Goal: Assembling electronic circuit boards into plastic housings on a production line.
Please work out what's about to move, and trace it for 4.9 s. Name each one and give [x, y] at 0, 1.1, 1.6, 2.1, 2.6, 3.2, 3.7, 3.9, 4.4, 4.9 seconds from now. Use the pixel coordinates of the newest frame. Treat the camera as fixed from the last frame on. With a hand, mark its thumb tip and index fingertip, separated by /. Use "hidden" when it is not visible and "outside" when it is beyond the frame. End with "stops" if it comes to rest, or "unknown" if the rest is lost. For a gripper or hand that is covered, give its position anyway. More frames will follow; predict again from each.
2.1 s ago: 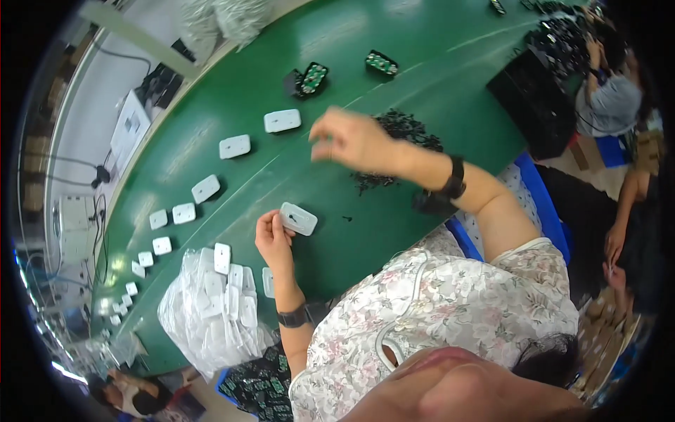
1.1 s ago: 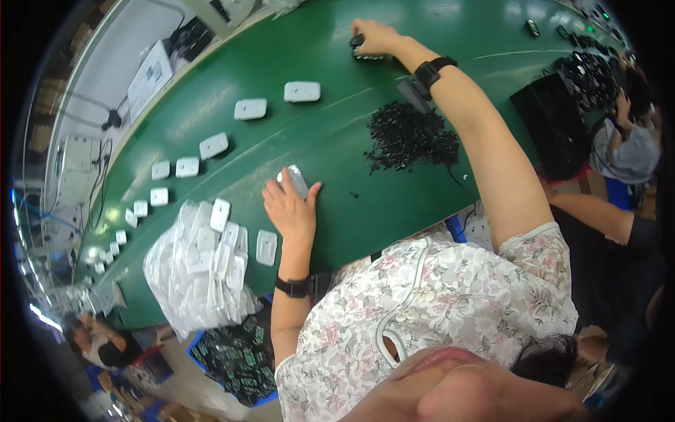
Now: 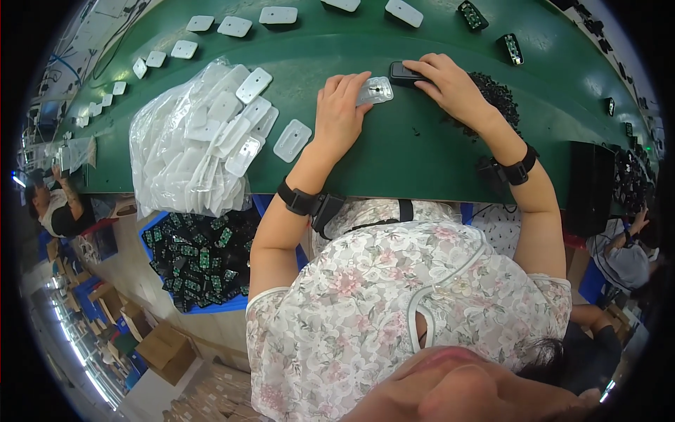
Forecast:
white plastic cover: [374, 91] hidden [343, 109] hidden hidden [363, 82] [404, 82] [396, 95] [378, 127] [387, 129]
black housing with circuit board: [406, 73] [362, 96] [359, 96] [353, 98] [354, 96] [361, 71] [397, 70] [397, 103] [380, 113] [382, 99]
left hand: [365, 106]/[366, 74] [331, 115]/[351, 88] [325, 119]/[344, 92] [321, 121]/[340, 94] [348, 118]/[346, 87] [356, 87]/[351, 82] [390, 90]/[384, 79] [368, 108]/[377, 83] [355, 129]/[357, 95] [388, 102]/[387, 77]
right hand: [422, 82]/[408, 61] [386, 100]/[364, 84] [381, 101]/[357, 87] [375, 103]/[352, 90] [376, 92]/[350, 82] [375, 78]/[358, 58] [419, 76]/[405, 59] [410, 113]/[400, 88] [397, 120]/[386, 105] [411, 91]/[391, 82]

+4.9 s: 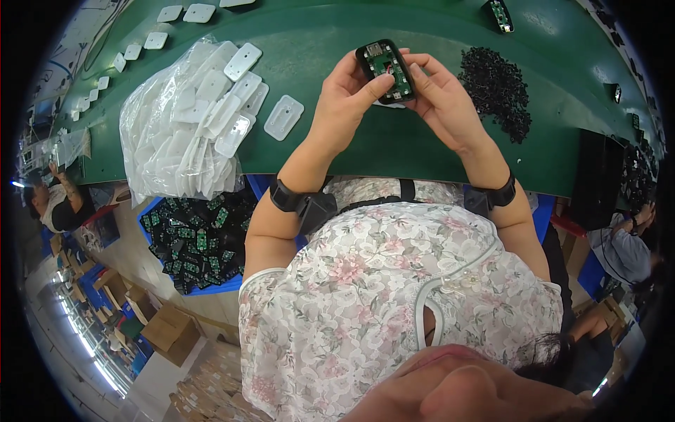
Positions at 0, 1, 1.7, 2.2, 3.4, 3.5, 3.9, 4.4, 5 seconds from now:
white plastic cover: [390, 104] hidden [386, 94] [371, 100] hidden hidden [394, 81] [469, 9] outside
black housing with circuit board: [385, 72] [394, 74] [415, 40] [415, 40] [415, 40] [415, 40] [415, 40] [415, 40] [419, 49]
black housing with circuit board: [499, 15] [499, 15] [499, 15] [461, 39] [360, 101] [360, 101] [384, 66] outside outside
left hand: [393, 76]/[391, 48] [390, 71]/[386, 52] [373, 109]/[376, 81] [360, 117]/[358, 89] [337, 123]/[359, 95] [339, 123]/[359, 95] [373, 91]/[377, 77] [397, 59]/[396, 46] [411, 63]/[419, 31]
right hand: [418, 64]/[395, 54] [407, 82]/[400, 55] [426, 45]/[429, 21] [471, 55]/[467, 27] [390, 116]/[367, 95] [389, 115]/[366, 94] [401, 74]/[391, 43] [472, 7]/outside outside

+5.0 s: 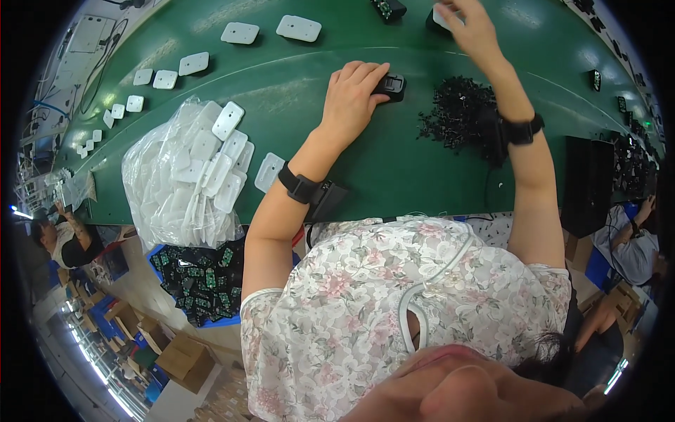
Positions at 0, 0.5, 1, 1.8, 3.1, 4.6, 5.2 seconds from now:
white plastic cover: [447, 17] [417, 20] stops
black housing with circuit board: [386, 85] [373, 73] [363, 104] [334, 109] [320, 119] [334, 126] [393, 139]
black housing with circuit board: [436, 22] [417, 26] stops
white plastic cover: hidden hidden hidden hidden hidden [335, 168] [348, 156]
left hand: [383, 98]/[385, 66] [373, 74]/[370, 51] [359, 98]/[359, 83] [319, 104]/[320, 101] [305, 113]/[305, 102] [322, 117]/[324, 106] [332, 171]/[368, 162]
right hand: [437, 19]/[437, 9] [391, 59]/[379, 55] [378, 98]/[370, 79] [546, 193]/[547, 190] [511, 232]/[518, 221] [361, 123]/[344, 94] [397, 150]/[393, 126]

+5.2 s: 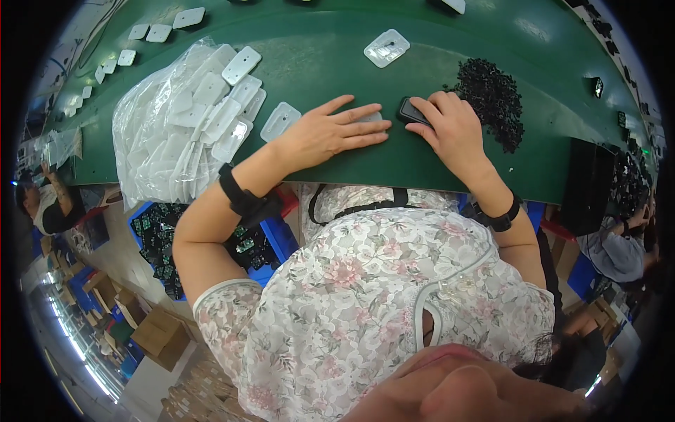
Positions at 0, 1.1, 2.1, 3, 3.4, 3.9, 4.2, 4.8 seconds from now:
black housing with circuit board: [418, 112] [411, 112] [375, 110] [375, 77] [375, 57] outside hidden hidden
white plastic cover: [367, 122] [386, 114] [386, 114] [384, 89] [393, 70] outside outside outside
white plastic cover: [386, 47] [386, 47] [386, 47] [386, 47] [386, 47] [386, 47] [386, 47] [407, 45]
left hand: [344, 138]/[386, 133] [408, 120]/[408, 87] [328, 106]/[327, 79] [373, 95]/[363, 82] [380, 81]/[370, 73] [338, 80]/[321, 56] [395, 85]/[385, 59] [411, 69]/[393, 31]
right hand: [417, 125]/[417, 100] [440, 109]/[417, 95] [393, 116]/[384, 96] [402, 85]/[391, 65] [399, 70]/[390, 41] outside outside outside

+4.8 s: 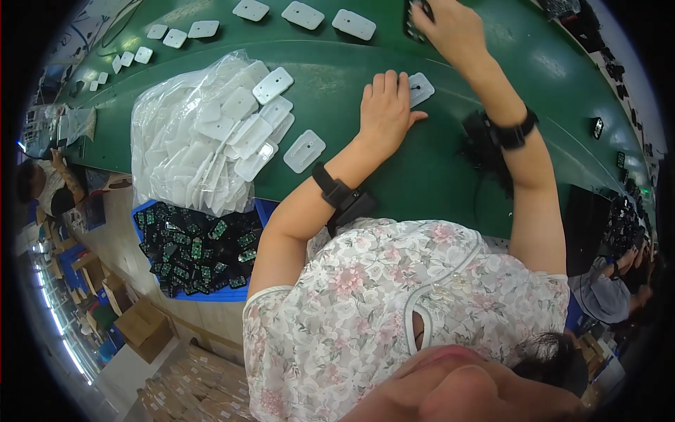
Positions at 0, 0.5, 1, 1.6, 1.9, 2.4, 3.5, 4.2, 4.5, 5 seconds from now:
black housing with circuit board: [419, 19] [412, 154] [392, 90] [390, 100] [427, 77] hidden [358, 83] stops
white plastic cover: [416, 90] [386, 100] [386, 106] [391, 97] [394, 92] [482, 68] [371, 73] stops
bunch of black housings with circuit boards: hidden hidden hidden hidden hidden hidden [237, 240] [237, 240] [270, 221] [261, 217]
left hand: [417, 111]/[405, 76] [375, 111]/[371, 90] [359, 107]/[371, 82] [369, 128]/[386, 100] [374, 102]/[368, 90] [409, 129]/[413, 106] [237, 245]/[232, 264] [304, 235]/[270, 255] [280, 234]/[280, 254] [265, 234]/[278, 227]
right hand: [422, 11]/outside [420, 191]/[405, 164] [411, 102]/[400, 82] [412, 115]/[396, 94] [401, 85]/[399, 72] [479, 66]/[475, 52] [222, 219]/[215, 211] [274, 170]/[275, 147] [270, 180]/[269, 150] [265, 180]/[269, 156]

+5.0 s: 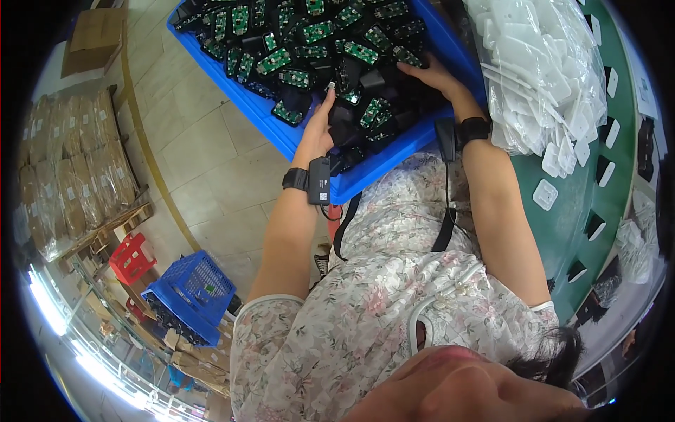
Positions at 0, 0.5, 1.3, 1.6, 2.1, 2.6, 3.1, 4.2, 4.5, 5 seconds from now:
bunch of black housings with circuit boards: [374, 100] [376, 91] [386, 92] [388, 90] [384, 86] [364, 74] [367, 25] [518, 315] [521, 307] [518, 305]
left hand: [330, 89]/[341, 94] [337, 74]/[364, 83] [360, 75]/[384, 83] [360, 81]/[376, 79] [353, 74]/[376, 73] [317, 72]/[340, 57] [304, 10]/[343, 2] [532, 309]/[531, 297] [531, 302]/[543, 284] [522, 300]/[544, 285]
right hand: [397, 65]/[415, 50] [403, 59]/[411, 53] [386, 59]/[404, 49] [386, 65]/[396, 49] [391, 66]/[401, 50] [362, 63]/[377, 39] [365, 7]/outside [517, 320]/[518, 323] [512, 324]/[516, 330] [500, 326]/[499, 333]

